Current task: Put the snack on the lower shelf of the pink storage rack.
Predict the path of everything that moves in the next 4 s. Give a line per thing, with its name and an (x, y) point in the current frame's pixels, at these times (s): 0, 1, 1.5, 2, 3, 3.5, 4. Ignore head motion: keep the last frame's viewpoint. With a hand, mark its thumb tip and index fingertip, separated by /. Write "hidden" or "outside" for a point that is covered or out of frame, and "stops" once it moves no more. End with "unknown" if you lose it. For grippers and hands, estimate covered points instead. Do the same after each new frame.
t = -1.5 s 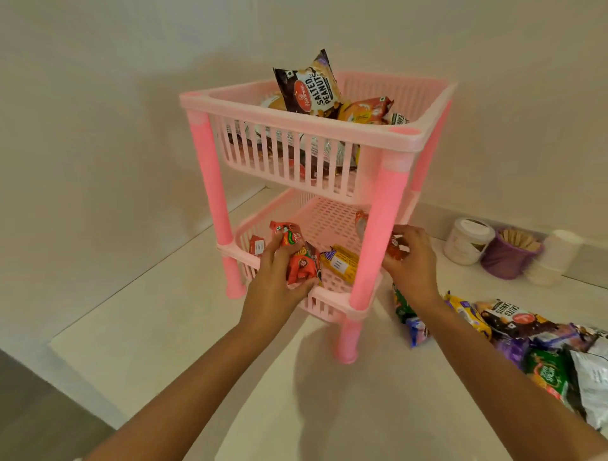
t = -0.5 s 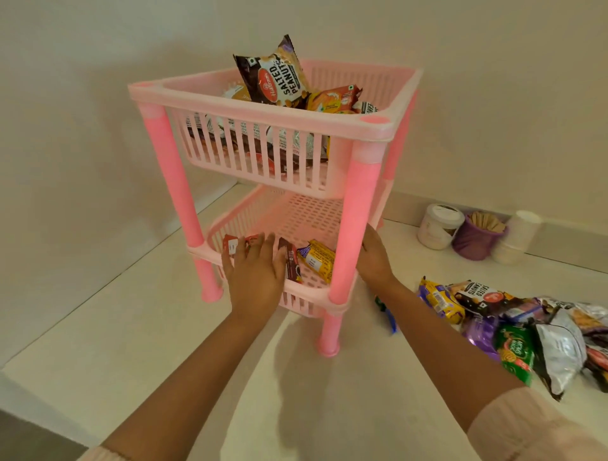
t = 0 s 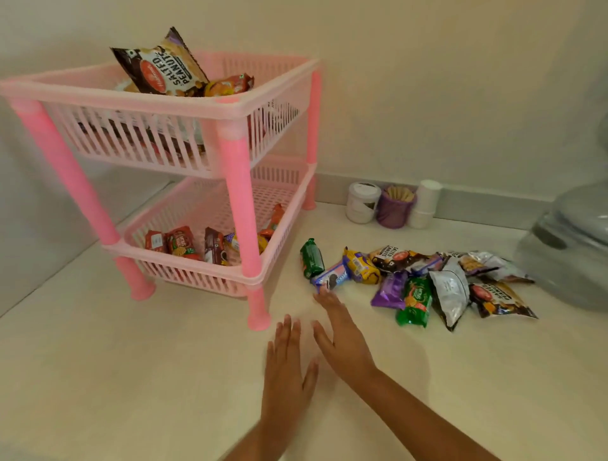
silver-backed snack pouch with black edges: (450, 291) (450, 291) (450, 291) (461, 314) (443, 353) (336, 367) (225, 336)
black salted peanuts pouch: (498, 298) (498, 298) (498, 298) (489, 297) (493, 311) (378, 274) (304, 230)
left hand: (315, 352)/(294, 318) (456, 325)/(440, 284) (464, 289)/(461, 260) (468, 308)/(458, 280) (438, 342)/(447, 325) (321, 363)/(326, 350) (173, 341)/(168, 351)
right hand: (318, 321)/(317, 293) (501, 347)/(515, 320) (488, 323)/(505, 290) (496, 320)/(494, 299) (512, 319)/(510, 306) (396, 275)/(391, 268) (315, 225)/(314, 218)

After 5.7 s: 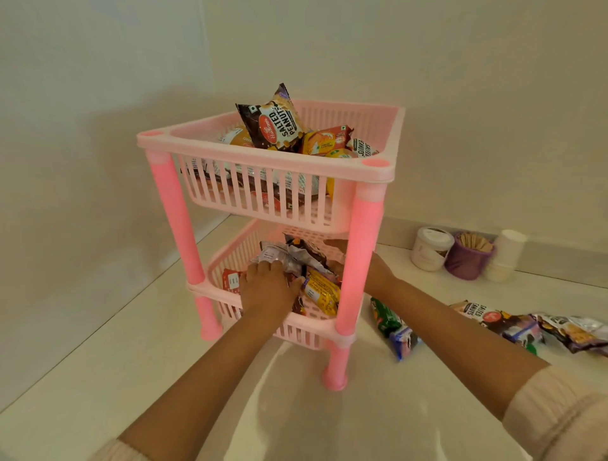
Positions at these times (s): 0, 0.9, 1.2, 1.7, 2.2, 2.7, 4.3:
silver-backed snack pouch with black edges: (278, 259) (265, 257) stops
purple and orange snack pouch: (568, 332) (568, 332) (568, 332) (568, 332) (568, 332) (582, 341) (342, 389)
silver-backed purple snack pouch: (595, 329) (595, 329) (595, 329) (595, 329) (585, 334) (596, 342) (383, 262)
left hand: (297, 275)/(276, 266) (477, 420)/(445, 371) (537, 396)/(524, 344) outside/(598, 319) (591, 362)/(567, 310) (572, 355)/(589, 331) (317, 428)/(324, 378)
right hand: (343, 265)/(340, 255) (488, 344)/(485, 321) (574, 372)/(571, 345) outside outside/(607, 321) outside (420, 279)/(410, 257)

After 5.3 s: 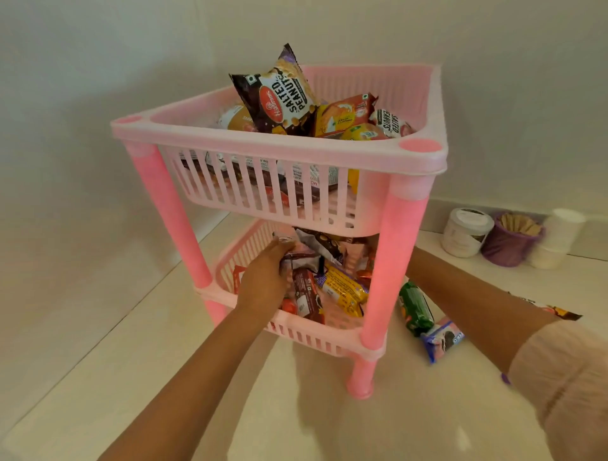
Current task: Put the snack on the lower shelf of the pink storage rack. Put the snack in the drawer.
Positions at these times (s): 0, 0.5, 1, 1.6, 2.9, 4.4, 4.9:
silver-backed purple snack pouch: (363, 243) (341, 238) stops
left hand: (286, 260)/(293, 238) (329, 275)/(309, 239) (359, 331)/(327, 294) outside outside outside outside

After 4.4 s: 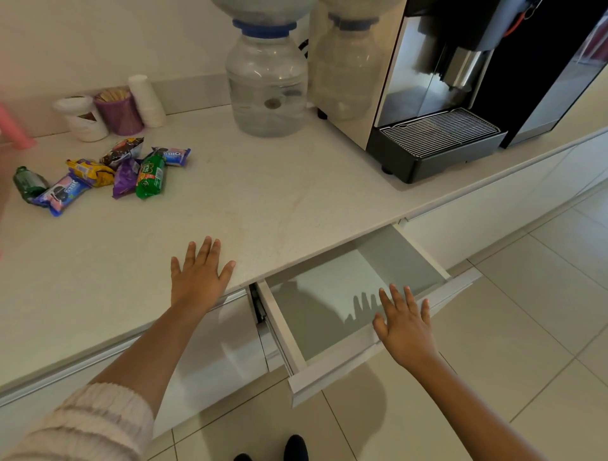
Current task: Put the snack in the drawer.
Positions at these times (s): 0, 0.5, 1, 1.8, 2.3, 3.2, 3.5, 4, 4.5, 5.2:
white drawer: (366, 314) (362, 299) stops
dark green biscuit packet: (29, 184) (29, 184) (29, 184) (29, 184) (27, 182) (55, 211) (119, 232) (269, 246) (328, 289) (315, 290)
blue and pink Oreo packet: (63, 193) (63, 193) (63, 193) (63, 193) (54, 195) (87, 223) (153, 239) (302, 251) (358, 275) (333, 292)
left hand: (229, 260)/(214, 238) (218, 272)/(190, 242) (118, 262)/(62, 239) (61, 215)/(32, 195) (44, 184)/(33, 173) (67, 218)/(62, 216) (131, 243)/(123, 234) (282, 263)/(278, 252) (332, 288)/(322, 283) (324, 291)/(306, 295)
right hand: (376, 310)/(384, 285) (322, 274)/(326, 261) (197, 236)/(208, 220) (61, 196)/(58, 173) (59, 210)/(53, 179) (99, 232)/(91, 210) (161, 250)/(155, 228) (308, 264)/(305, 239) (362, 286)/(367, 275) (341, 301)/(343, 289)

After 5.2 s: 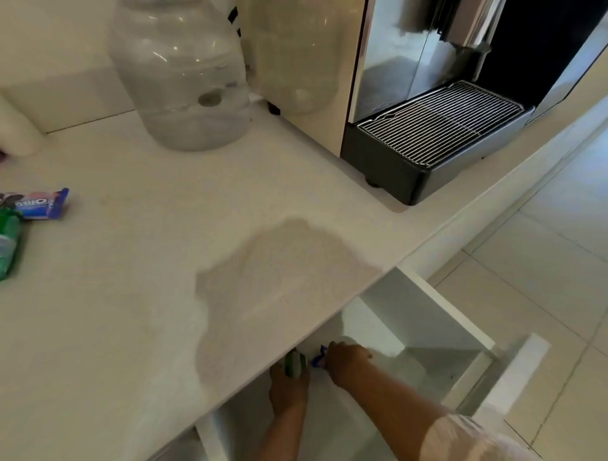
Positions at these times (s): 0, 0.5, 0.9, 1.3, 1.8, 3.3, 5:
dark green biscuit packet: (295, 363) (321, 394) (316, 396) stops
blue and pink Oreo packet: (321, 358) (341, 370) (336, 377) stops
purple biscuit packet: outside outside outside outside outside (126, 350) hidden
bright green biscuit packet: (8, 242) (8, 242) (8, 242) (8, 242) (8, 242) (165, 330) (341, 344)
left hand: (307, 364)/(285, 367) (319, 380)/(304, 376) (243, 419)/(255, 398) outside outside (134, 405)/(128, 371) unknown
right hand: (333, 369)/(333, 345) (320, 354)/(327, 333) (288, 317)/(281, 312) (102, 382)/(110, 315) outside (166, 365)/(157, 327) (354, 374)/(338, 345)

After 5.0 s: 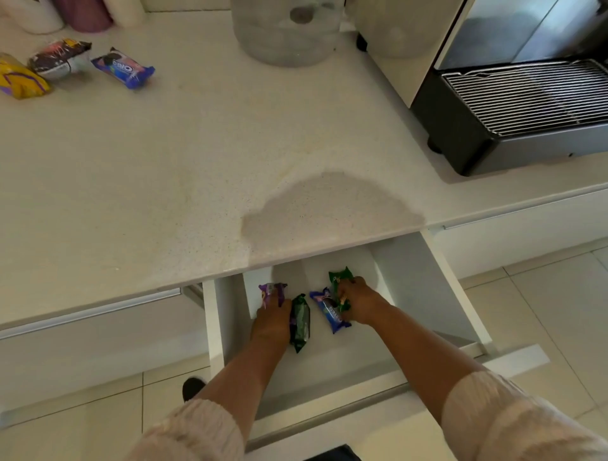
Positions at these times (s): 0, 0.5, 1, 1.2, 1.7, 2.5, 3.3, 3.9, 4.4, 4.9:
purple biscuit packet: hidden (278, 301) (281, 313) (281, 313) (281, 313) (281, 313) (281, 313) (281, 313) hidden hidden
bright green biscuit packet: (342, 289) (342, 297) (346, 301) stops
yellow biscuit packet: (19, 78) (19, 78) (19, 78) (19, 78) (19, 78) (20, 75) (34, 171) (234, 284) (299, 304) (305, 293)
blue and pink Oreo packet: (123, 68) (123, 68) (123, 68) (123, 68) (123, 68) (120, 68) (147, 135) (289, 237) (369, 298) (367, 274)
right hand: (343, 317)/(339, 290) (338, 307)/(337, 292) (263, 227)/(262, 226) (209, 219)/(212, 196) (114, 148)/(145, 108) (129, 81)/(123, 39) (160, 151)/(151, 113) (303, 243)/(283, 221) (369, 296)/(366, 288) (359, 277)/(375, 263)

